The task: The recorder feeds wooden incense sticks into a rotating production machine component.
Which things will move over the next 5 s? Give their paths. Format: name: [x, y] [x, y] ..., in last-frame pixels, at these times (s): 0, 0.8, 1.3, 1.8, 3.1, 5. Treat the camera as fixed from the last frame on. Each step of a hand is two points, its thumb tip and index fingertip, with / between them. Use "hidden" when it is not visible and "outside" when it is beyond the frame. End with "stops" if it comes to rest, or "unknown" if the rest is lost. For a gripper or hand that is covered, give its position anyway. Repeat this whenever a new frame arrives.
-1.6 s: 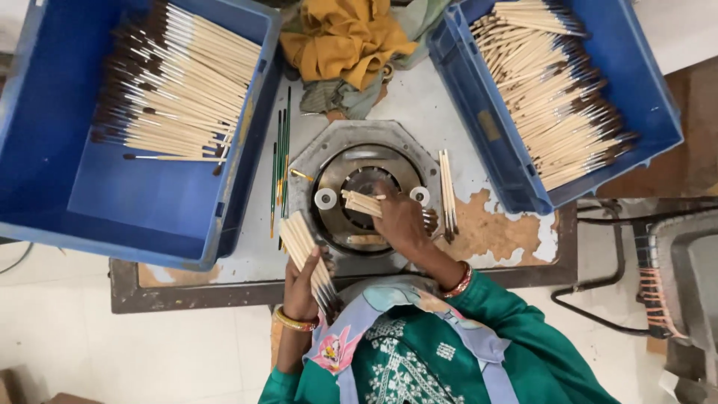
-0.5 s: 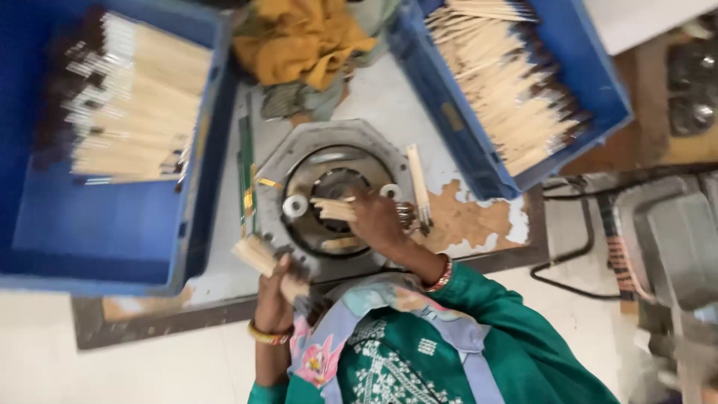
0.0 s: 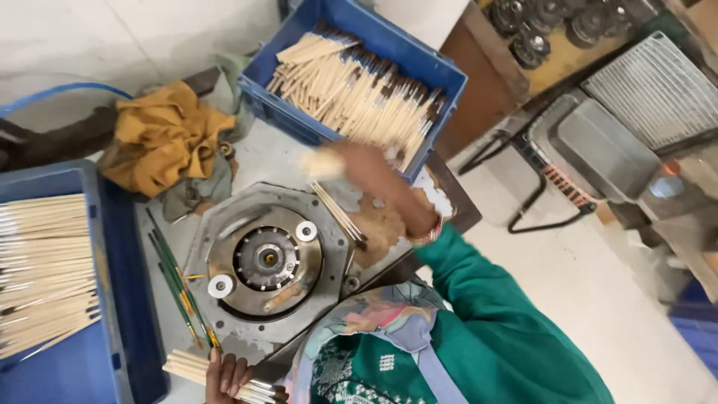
right hand: [336, 168]/[322, 148] [329, 114]/[316, 83] [379, 86]/[381, 60] [389, 56]/[400, 31] [397, 135]/[403, 133] unknown

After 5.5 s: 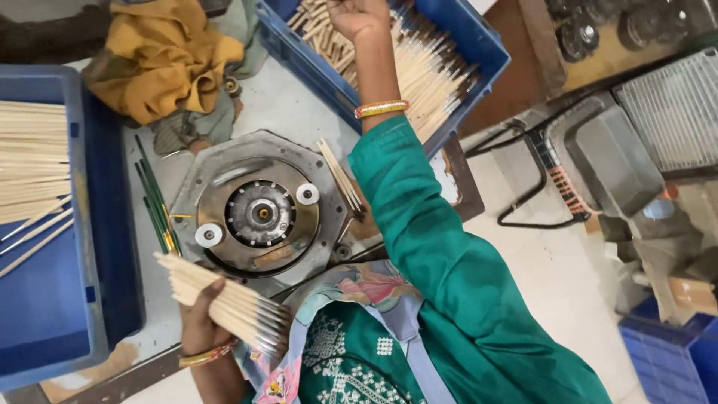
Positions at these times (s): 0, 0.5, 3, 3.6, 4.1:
large bundle of wooden paintbrushes: [224, 301] [234, 298] hidden [256, 292] [240, 313]
small bunch of wooden paintbrushes: hidden hidden hidden [271, 248] [288, 203]

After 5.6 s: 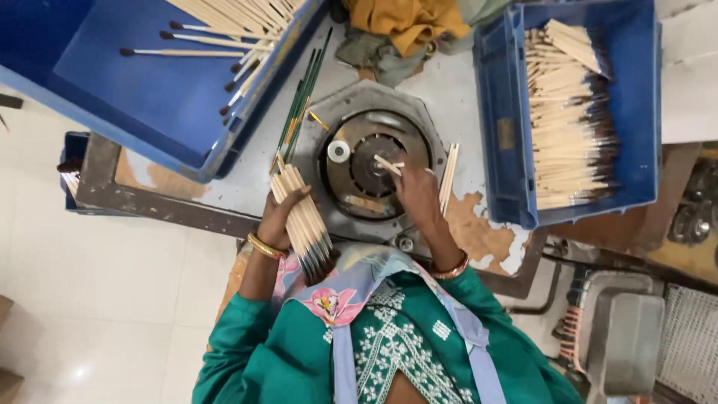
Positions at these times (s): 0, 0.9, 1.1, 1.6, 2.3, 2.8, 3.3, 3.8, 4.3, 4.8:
large bundle of wooden paintbrushes: [301, 219] [311, 220] [308, 219] [320, 211] [308, 209] [334, 210] [310, 215] [320, 214] [332, 212] [324, 210]
small bunch of wooden paintbrushes: [395, 169] [391, 172] [392, 175] [395, 182] [386, 166] [371, 202] [387, 173] [415, 178] [403, 166] [389, 170]
left hand: [306, 191]/[303, 182] [313, 193]/[306, 178] [314, 193]/[308, 181] [338, 208]/[326, 179] [316, 191]/[313, 183] [346, 215]/[344, 189] [320, 193]/[318, 183] [338, 208]/[331, 186] [346, 194]/[346, 185] [338, 203]/[330, 181]
right hand: [390, 171]/[398, 156] [405, 182]/[403, 161] [395, 182]/[395, 162] [387, 178]/[382, 169] [388, 177]/[393, 158] [369, 206]/[367, 193] [392, 179]/[394, 159] [387, 181]/[387, 174] [403, 177]/[404, 162] [401, 183]/[403, 173]

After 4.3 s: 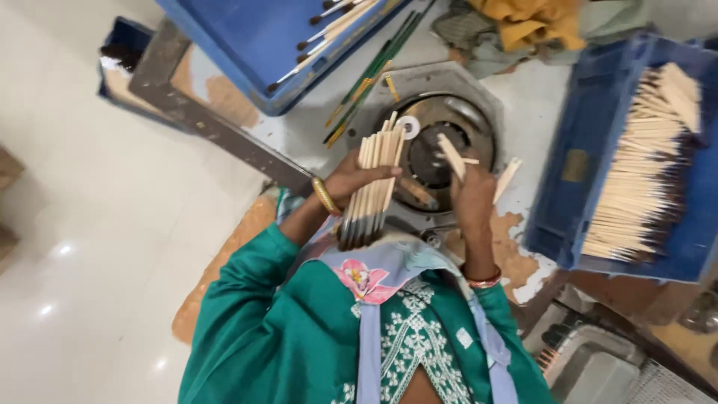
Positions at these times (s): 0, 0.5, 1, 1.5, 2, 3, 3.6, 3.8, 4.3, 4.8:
large bundle of wooden paintbrushes: [374, 185] [366, 181] [358, 178] [343, 171] [339, 187] [356, 188] [360, 186] [373, 187] [351, 186] [372, 189]
small bunch of wooden paintbrushes: [455, 160] [437, 160] [519, 185] [511, 180] [443, 167] [441, 167] [464, 181] [422, 194] [442, 164] [423, 190]
left hand: [396, 172]/[396, 162] [383, 178]/[379, 153] [373, 174]/[370, 155] [369, 173]/[366, 160] [350, 168]/[350, 158] [374, 171]/[375, 150] [376, 193]/[377, 166] [392, 195]/[391, 170] [368, 170]/[366, 157] [389, 199]/[391, 171]
right hand: [452, 172]/[459, 156] [444, 177]/[449, 167] [512, 191]/[526, 186] [482, 201]/[479, 188] [445, 176]/[454, 157] [449, 177]/[457, 155] [438, 178]/[445, 162] [424, 199]/[433, 181] [440, 174]/[456, 152] [424, 186]/[434, 172]

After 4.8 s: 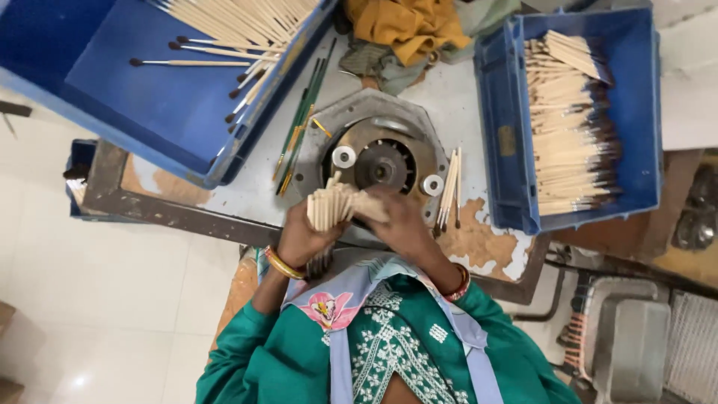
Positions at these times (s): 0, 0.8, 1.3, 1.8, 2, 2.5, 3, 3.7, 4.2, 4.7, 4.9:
large bundle of wooden paintbrushes: [325, 221] [312, 218] [317, 216] [309, 218] [311, 222] [332, 217] [314, 225] [323, 224] [313, 216] [312, 216] [324, 220]
small bunch of wooden paintbrushes: [370, 208] [387, 174] [405, 203] [387, 179] [383, 176] [399, 199] [389, 185] [379, 210] [391, 177] [389, 181] [369, 215]
left hand: [344, 225]/[338, 200] [321, 208]/[318, 198] [340, 218]/[333, 199] [319, 201]/[314, 191] [323, 213]/[319, 201] [347, 226]/[343, 199] [322, 202]/[318, 192] [340, 229]/[336, 208] [326, 208]/[324, 198] [329, 221]/[324, 200] [338, 224]/[336, 202]
right hand: [370, 204]/[375, 188] [389, 181]/[396, 163] [389, 206]/[384, 197] [391, 188]/[394, 166] [389, 185]/[394, 162] [392, 212]/[381, 200] [398, 192]/[397, 172] [374, 205]/[375, 192] [398, 191]/[394, 164] [388, 193]/[389, 176] [366, 219]/[371, 202]

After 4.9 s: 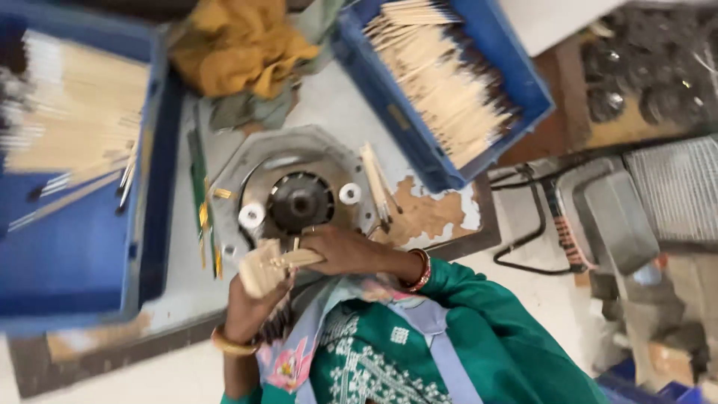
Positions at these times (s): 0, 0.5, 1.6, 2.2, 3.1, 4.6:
large bundle of wooden paintbrushes: [267, 283] [241, 287] [224, 281] [235, 284] [235, 294] [237, 304]
small bunch of wooden paintbrushes: [303, 258] [303, 216] [304, 216] [277, 267] [305, 215] [397, 152]
left hand: [282, 279]/[270, 260] [245, 279]/[245, 271] [223, 280]/[220, 273] [264, 283]/[244, 256] [240, 280]/[240, 273] [237, 285]/[235, 279]
right hand: [302, 263]/[299, 246] [310, 212]/[297, 195] [310, 217]/[294, 198] [290, 272]/[285, 249] [310, 221]/[300, 198] [410, 168]/[411, 155]

